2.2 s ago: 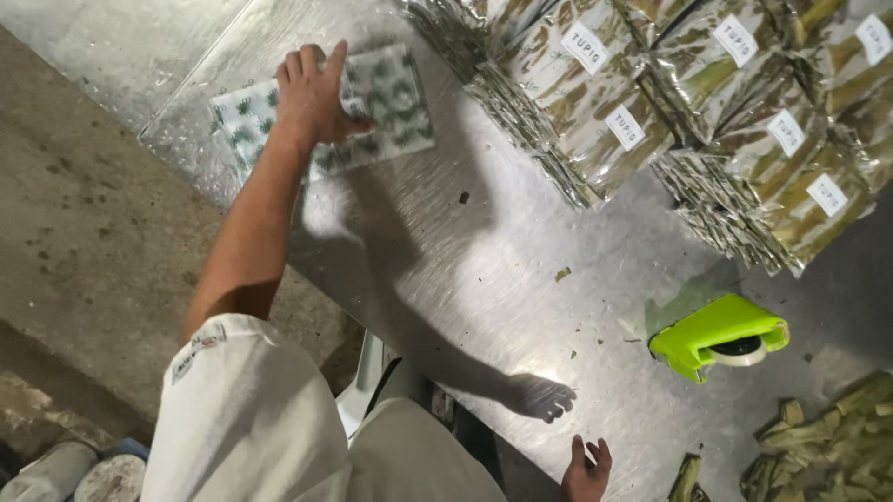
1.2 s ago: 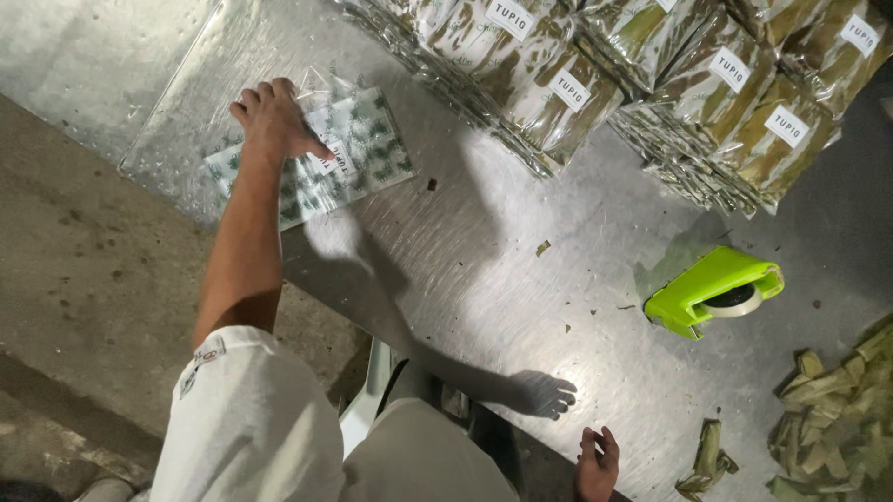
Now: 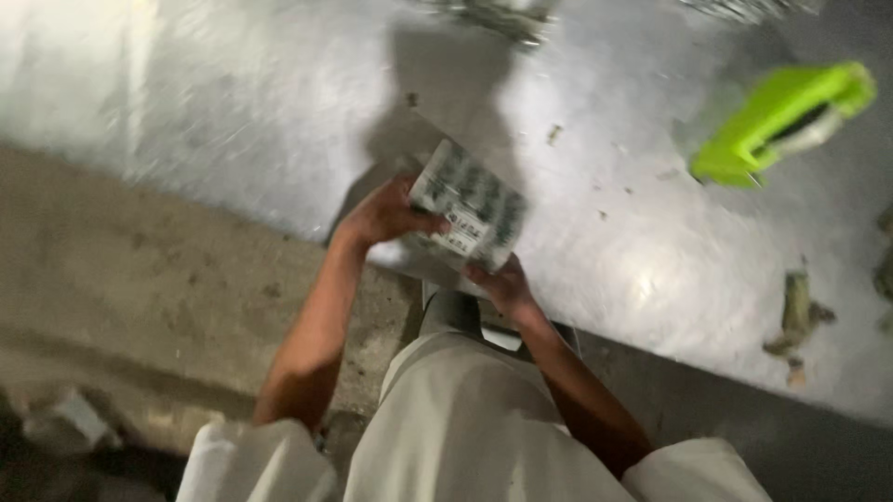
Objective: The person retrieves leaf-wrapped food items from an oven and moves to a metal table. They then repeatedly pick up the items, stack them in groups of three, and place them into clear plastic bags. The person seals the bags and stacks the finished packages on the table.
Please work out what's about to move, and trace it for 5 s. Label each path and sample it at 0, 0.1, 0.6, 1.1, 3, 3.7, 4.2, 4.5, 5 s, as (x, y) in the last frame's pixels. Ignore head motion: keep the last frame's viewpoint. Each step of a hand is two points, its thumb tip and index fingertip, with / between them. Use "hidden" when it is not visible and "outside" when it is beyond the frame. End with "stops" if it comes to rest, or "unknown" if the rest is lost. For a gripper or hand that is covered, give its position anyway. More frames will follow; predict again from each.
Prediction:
stack of leaf-printed clear plastic bags: (469, 205) (563, 212) (533, 205) (542, 186) stops
left hand: (455, 230)/(456, 201) (523, 244)/(525, 214) (439, 239)/(439, 234) (488, 249)/(485, 245) (637, 264)/(620, 258) (651, 273)/(623, 276) (662, 263)/(631, 261) (674, 260)/(650, 258) (834, 325)/(870, 299)
right hand: (467, 259)/(468, 235) (546, 273)/(540, 271) (512, 242)/(512, 199) (529, 445)/(529, 440) (625, 300)/(616, 286) (610, 294)/(601, 287) (630, 278)/(623, 271) (650, 332)/(645, 319) (881, 397)/outside

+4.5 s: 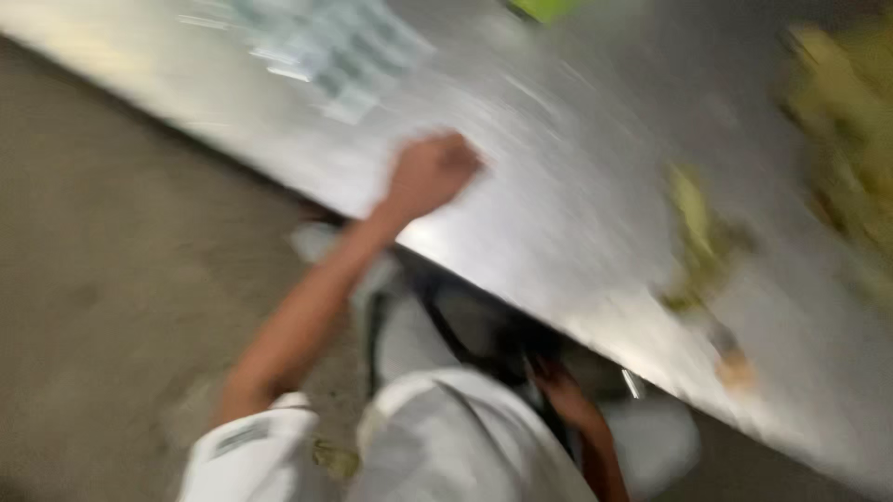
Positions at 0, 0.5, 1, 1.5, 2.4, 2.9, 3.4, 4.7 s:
olive leaf-wrapped cake: hidden hidden hidden hidden (702, 263) (596, 288) hidden hidden
green leaf-wrapped cake: hidden hidden hidden (725, 262) (778, 227) (613, 277) (601, 272) (606, 266)
olive leaf-wrapped cake: hidden hidden hidden (709, 205) (709, 205) (709, 205) (689, 202) hidden
yellow-brown leaf-wrapped cake: hidden hidden (855, 211) (669, 168) (690, 154) (690, 154) (690, 154) (645, 231)
left hand: (491, 170)/(465, 174) (746, 295)/(782, 247) (853, 108)/(877, 39) (677, 156)/(701, 103) (666, 264)/(717, 256) (596, 330)/(620, 204) (571, 288)/(605, 242) (583, 291)/(622, 215)
right hand: (530, 373)/(532, 366) (876, 449)/outside outside (785, 148)/(810, 119) (798, 268)/(812, 234) (635, 308)/(626, 283) (692, 231)/(712, 195) (653, 222)/(642, 205)

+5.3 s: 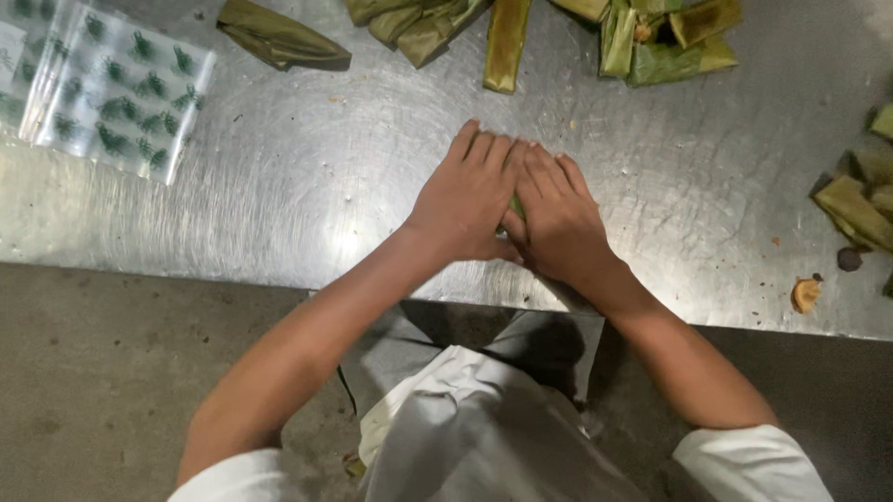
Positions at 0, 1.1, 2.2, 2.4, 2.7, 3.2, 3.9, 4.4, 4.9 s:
green leaf-wrapped cake: (513, 206) (497, 251) (497, 251) (497, 251) (511, 242) (514, 248) (492, 260) hidden hidden
yellow-brown leaf-wrapped cake: hidden (502, 208) (502, 208) (521, 206) (512, 205) (526, 211) hidden hidden hidden
yellow-brown leaf-wrapped cake: (505, 45) (515, 24) (513, 130) (510, 144) (509, 169) (516, 186) (537, 187) hidden hidden
green leaf-wrapped cake: (681, 61) (681, 61) (681, 61) (681, 61) (681, 61) (682, 65) (615, 144) hidden hidden
olive leaf-wrapped cake: hidden (609, 37) (609, 37) (609, 37) (609, 37) (609, 37) (553, 215) hidden hidden
olive leaf-wrapped cake: hidden hidden hidden hidden hidden hidden hidden (669, 41) (690, 127)
left hand: (514, 245)/(515, 139) (539, 159)/(517, 94) (497, 150)/(485, 140) (517, 285)/(506, 155) (518, 275)/(492, 151) (522, 279)/(497, 150) (530, 195)/(512, 191) (523, 223)/(513, 159) (569, 63)/(599, 25)
right hand: (501, 212)/(513, 159) (508, 40)/outside (554, 160)/(527, 139) (550, 170)/(520, 152) (517, 199)/(505, 173) (642, 107)/(633, 57) (631, 133)/(626, 119) (655, 71)/(647, 42) (692, 146)/(704, 110)

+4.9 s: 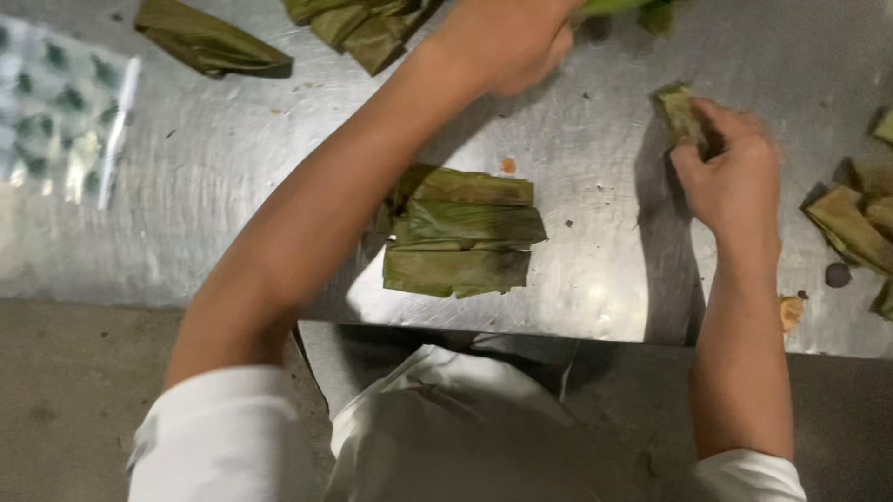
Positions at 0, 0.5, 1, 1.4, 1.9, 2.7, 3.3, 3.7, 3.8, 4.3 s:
single clear printed plastic bag: hidden hidden hidden (104, 87) (295, 189) (352, 187) (382, 172) (393, 174) (395, 171) (391, 179)
bundle of leaf-wrapped cakes: (460, 231) (489, 226) (554, 144) (576, 136) (569, 192) (569, 192) (562, 173) (595, 178) (561, 200) (516, 220)
green leaf-wrapped cake: (607, 8) (509, 234) hidden hidden hidden hidden hidden hidden hidden hidden
left hand: (542, 49)/(578, 3) (467, 236)/(468, 199) (150, 119)/(104, 50) (140, 96)/(132, 83) (377, 203)/(378, 166) (389, 196)/(395, 191) (468, 181)/(482, 171) (481, 188)/(484, 166) (489, 179)/(487, 159) (491, 170)/(503, 158)
right hand: (685, 139)/(701, 99) (493, 198)/(461, 153) (535, 213)/(574, 97) (567, 199)/(604, 84) (499, 260)/(484, 184) (459, 224)/(489, 155) (547, 207)/(613, 87) (550, 226)/(629, 119) (538, 244)/(598, 133) (498, 251)/(496, 170)

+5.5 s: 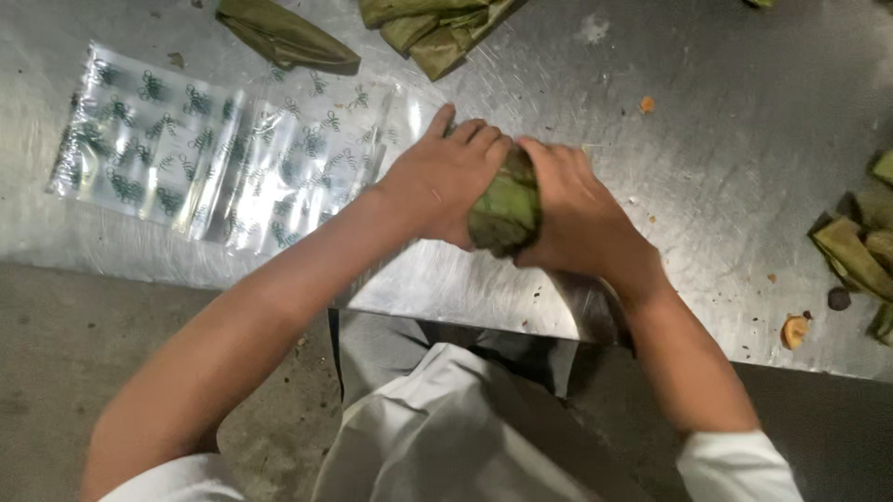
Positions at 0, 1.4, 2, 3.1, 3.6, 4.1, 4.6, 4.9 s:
single clear printed plastic bag: (398, 160) (478, 207) (616, 187) outside hidden hidden hidden hidden
bundle of leaf-wrapped cakes: (502, 198) (479, 207) (598, 213) outside hidden hidden hidden hidden
olive leaf-wrapped cake: hidden hidden hidden outside outside (662, 229) (622, 266) (596, 255)
glossy green leaf-wrapped cake: hidden hidden hidden hidden hidden (722, 163) (722, 163) (760, 163)
left hand: (465, 245)/(496, 136) (536, 258)/(560, 186) (606, 219)/(562, 108) outside (599, 251)/(597, 208) (522, 133)/(512, 109) (607, 290)/(633, 235) (576, 281)/(605, 232)
right hand: (519, 260)/(523, 141) (689, 214)/(662, 169) (760, 101)/(726, 129) unknown

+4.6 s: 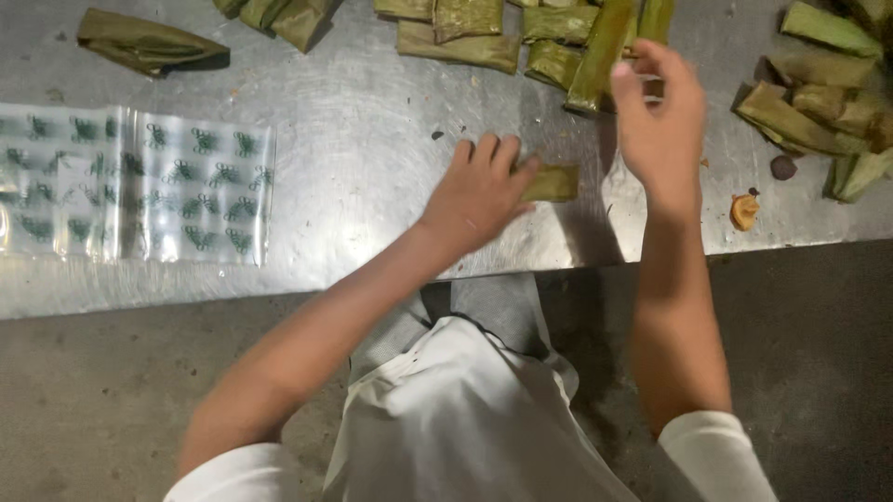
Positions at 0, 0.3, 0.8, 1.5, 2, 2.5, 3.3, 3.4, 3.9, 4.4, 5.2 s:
olive leaf-wrapped cake: (537, 183) (514, 181) (540, 197) (499, 200) (507, 211) (530, 191) (539, 196) (541, 201) (529, 205) stops
glossy green leaf-wrapped cake: (600, 56) (644, 44) (542, 118) (499, 162) (513, 176) (539, 160) (545, 162) (550, 168) (534, 167) (534, 167) hidden
yellow-green leaf-wrapped cake: (656, 25) (656, 25) (656, 25) (652, 17) (630, 51) (539, 132) (557, 127) (562, 133) (558, 127) (558, 127) hidden
brownish leaf-wrapped cake: hidden hidden hidden hidden hidden hidden hidden hidden outside (691, 101) (542, 196)
yellow-brown leaf-wrapped cake: hidden hidden hidden hidden hidden hidden hidden hidden outside (563, 3) (545, 147)
left hand: (534, 213)/(541, 149) (508, 213)/(519, 157) (530, 218)/(542, 139) (494, 229)/(484, 141) (498, 239)/(505, 159) (525, 217)/(523, 102) (531, 225)/(528, 116) (532, 227)/(528, 117) (585, 111)/(567, 20) outside (486, 133)/(485, 70)
right hand: (602, 78)/(625, 42) (656, 77)/(661, 26) (589, 138)/(561, 106) (647, 26)/outside (622, 25)/(637, 6) (529, 115)/(519, 102) (663, 166)/(678, 124) (640, 168)/(659, 121) (597, 24)/(614, 18) (703, 100)/(714, 73) unknown

